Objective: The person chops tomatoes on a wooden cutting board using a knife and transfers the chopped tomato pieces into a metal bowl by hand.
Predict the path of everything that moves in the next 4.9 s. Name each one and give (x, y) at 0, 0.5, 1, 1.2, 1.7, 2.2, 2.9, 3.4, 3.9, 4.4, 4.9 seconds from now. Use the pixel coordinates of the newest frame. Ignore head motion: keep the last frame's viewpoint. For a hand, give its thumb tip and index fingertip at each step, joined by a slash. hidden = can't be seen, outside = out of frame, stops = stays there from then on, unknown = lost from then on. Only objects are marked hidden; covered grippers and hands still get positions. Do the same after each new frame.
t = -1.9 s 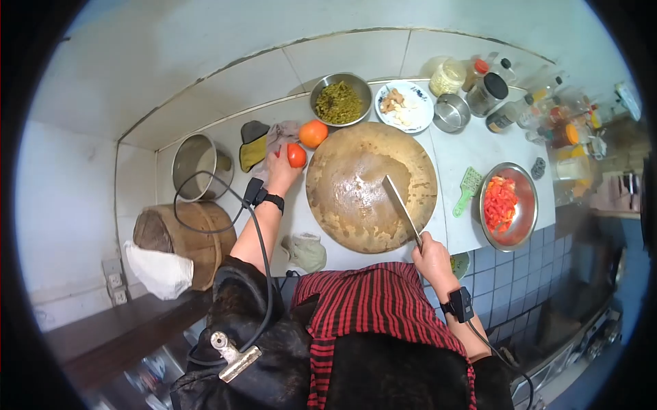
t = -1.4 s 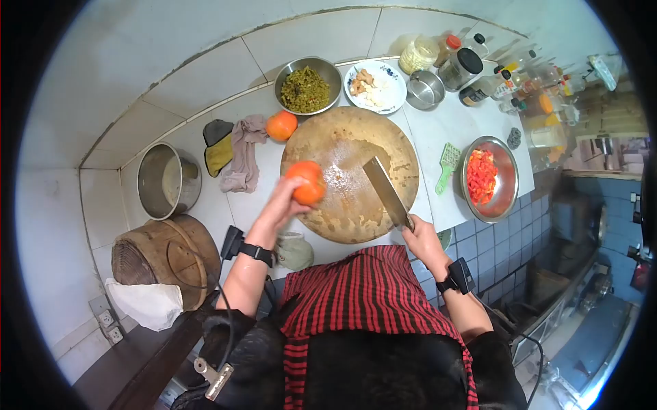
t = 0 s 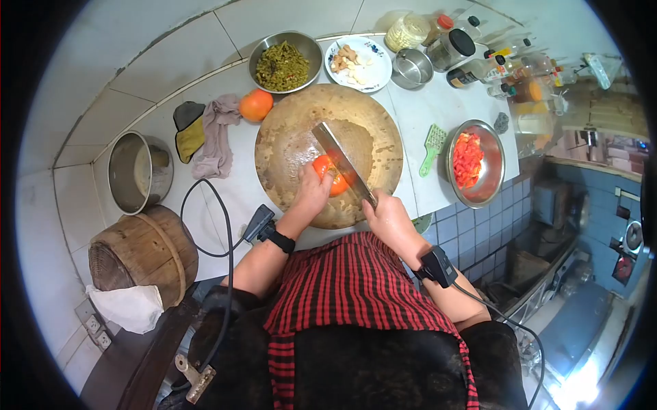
steel cleaver: (344, 164) (332, 157) (340, 164) (338, 164) (314, 147) (326, 175) (298, 158) (388, 143) (388, 169) (507, 237) (458, 224)
red tomato: (330, 174) (332, 175) (321, 169) (319, 170) (315, 172) (314, 179) (305, 181) (318, 169) (292, 174) stops
left hand: (331, 173)/(318, 166) (330, 175)/(320, 166) (322, 178)/(301, 155) (321, 178)/(302, 156) (321, 184)/(305, 159) (319, 189)/(302, 174) (315, 193)/(299, 170) (322, 180)/(325, 154) (333, 161)/(353, 162) (429, 230)/(428, 231) (371, 195)/(369, 186)
right hand: (365, 201)/(372, 201) (353, 196)/(357, 191) (365, 203)/(370, 196) (360, 203)/(365, 199) (337, 182)/(343, 178) (355, 211)/(362, 207) (328, 191)/(334, 186) (394, 194)/(396, 187) (391, 208)/(393, 207) (489, 259)/(489, 259) (450, 258)/(450, 252)

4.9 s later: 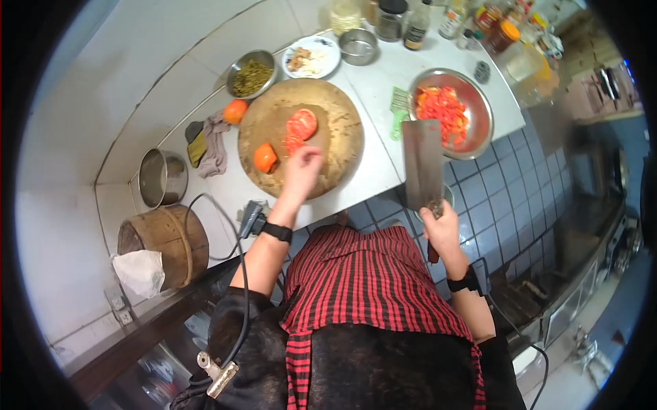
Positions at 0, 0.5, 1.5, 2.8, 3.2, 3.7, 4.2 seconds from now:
steel cleaver: (424, 169) (308, 152) (280, 137) (276, 149) (273, 138) (276, 151) (267, 149)
red tomato: (265, 158) (281, 157) (291, 155) (290, 154) (287, 152) stops
left hand: (320, 156)/(319, 150) (280, 166)/(267, 151) (290, 160)/(280, 147) (288, 154)/(282, 146) (279, 162)/(272, 155) stops
right hand: (423, 210)/(424, 204) (331, 178)/(339, 175) (312, 158)/(316, 153) (311, 178)/(314, 178) (297, 158)/(303, 156) (300, 172)/(307, 169) (291, 169)/(300, 162)

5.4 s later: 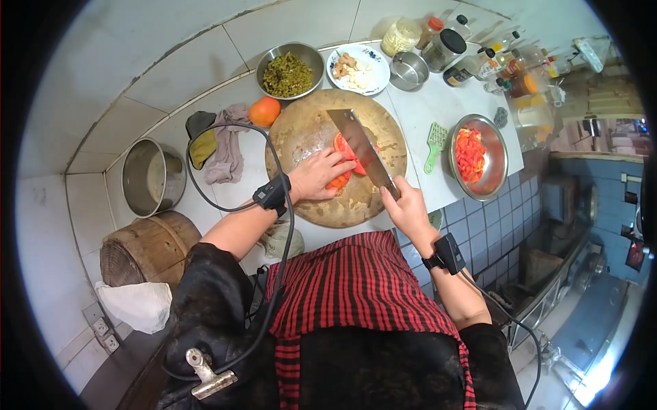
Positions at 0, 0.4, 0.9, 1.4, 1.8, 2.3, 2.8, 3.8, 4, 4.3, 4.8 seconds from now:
steel cleaver: (363, 152) (345, 162) (335, 152) (321, 159) (337, 147) (360, 163) (363, 189) (361, 176) (335, 176) (322, 167) (325, 178)
red tomato: (340, 171) (329, 175) (329, 175) (328, 173) (328, 172) (327, 167) (330, 169) (329, 179) stops
left hand: (334, 187)/(354, 165) (336, 181)/(319, 156) (332, 177)/(313, 155) (329, 179)/(311, 161) (345, 205)/(338, 174) (334, 172)/(330, 165) (340, 188)/(336, 175) (321, 183)/(315, 173) (313, 173)/(306, 163) (313, 171)/(309, 164) (311, 180)/(308, 179)
right hand: (383, 191)/(391, 190) (364, 199)/(372, 196) (355, 184)/(364, 181) (346, 188)/(353, 185) (359, 182)/(366, 180) (380, 199)/(389, 199) (383, 220)/(391, 217) (379, 212)/(386, 209) (362, 205)/(370, 203) (349, 195)/(357, 192) (355, 202)/(363, 198)

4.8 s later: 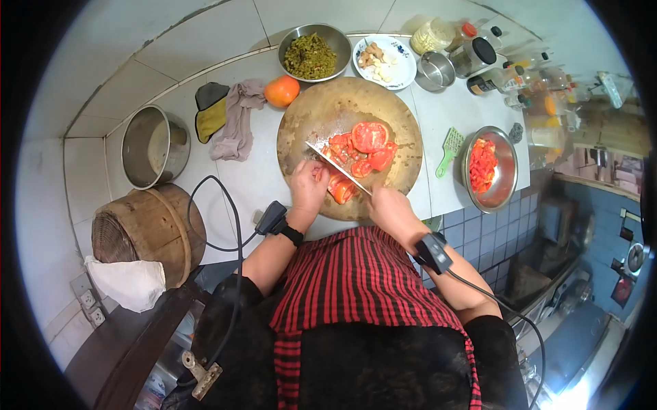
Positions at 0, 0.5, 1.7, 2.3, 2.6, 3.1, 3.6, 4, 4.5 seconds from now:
steel cleaver: (339, 169) (349, 182) (330, 174) (322, 184) (364, 163) (400, 192) (393, 191) (369, 186) (388, 182)
red tomato: (341, 174) (341, 175) (337, 172) (339, 169) (344, 168) (353, 177) (356, 174) (350, 169) (372, 166)
round tomato end slice: (370, 136) (370, 136) (370, 136) (370, 136) (370, 136) (379, 122) (367, 113) stops
left hand: (324, 169)/(320, 167) (342, 198)/(331, 178) (337, 201)/(324, 188) (332, 206)/(322, 194) (347, 191)/(339, 178) (375, 131)/(377, 106) (359, 173)/(357, 163) (366, 191)/(354, 145) (401, 183)/(390, 145)
right hand: (367, 199)/(375, 195) (376, 212)/(386, 209) (360, 203)/(367, 199) (352, 215)/(358, 211) (380, 205)/(388, 203) (410, 229)/(416, 233) (393, 218)/(396, 225) (360, 214)/(363, 223) (384, 218)/(384, 221)

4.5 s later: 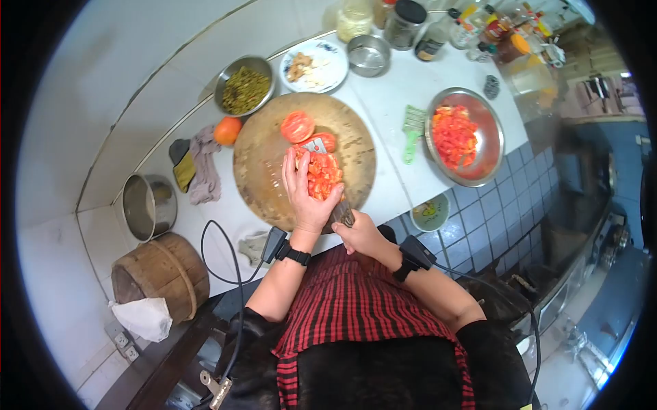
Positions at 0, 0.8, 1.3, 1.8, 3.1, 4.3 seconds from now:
steel cleaver: (331, 188) (514, 174) (418, 157) (309, 187) (297, 186) (287, 151)
red tomato: (320, 174) (455, 135) stops
thick tomato slice: (323, 141) (323, 141) (327, 145) (300, 188) (303, 189) (304, 193)
left hand: (340, 186)/(308, 153) (450, 131)/(453, 117) (332, 154)/(322, 140) (299, 198)/(284, 179) (295, 187)/(288, 186) (291, 199)/(294, 172)
right hand: (335, 225)/(338, 228) (514, 211)/(515, 210) (429, 200)/(431, 197) (342, 218)/(351, 212) (330, 213)/(341, 208) (317, 188)/(326, 183)

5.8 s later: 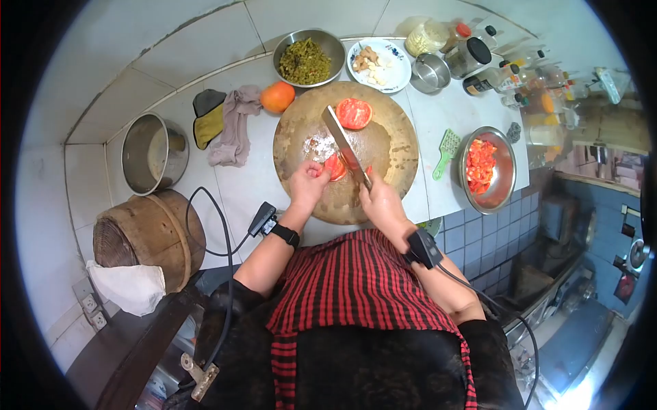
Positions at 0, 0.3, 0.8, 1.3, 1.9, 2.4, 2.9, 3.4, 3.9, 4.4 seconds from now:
steel cleaver: (346, 147) (337, 155) (331, 158) (326, 163) (371, 132) (388, 174) (390, 186) (394, 187) (407, 182) (387, 173)
thick tomato slice: (335, 166) (336, 167) (336, 166) (338, 166) (346, 165) (346, 160) (349, 163) (349, 165) (364, 170) (356, 171)
left hand: (327, 171)/(321, 171) (324, 173)/(319, 171) (327, 177)/(322, 172) (324, 177)/(319, 171) (356, 190)/(350, 180) (370, 177)/(371, 169) (369, 182)/(369, 174) (365, 187)/(366, 182) (362, 176)/(362, 169) (359, 188)/(347, 148)
right hand: (363, 187)/(368, 182) (354, 191)/(361, 189) (352, 194)/(359, 191) (349, 201)/(356, 196) (388, 176)/(396, 176) (406, 209)/(412, 205) (409, 222)/(415, 221) (411, 225)/(417, 225) (410, 218)/(411, 223) (387, 203)/(391, 210)

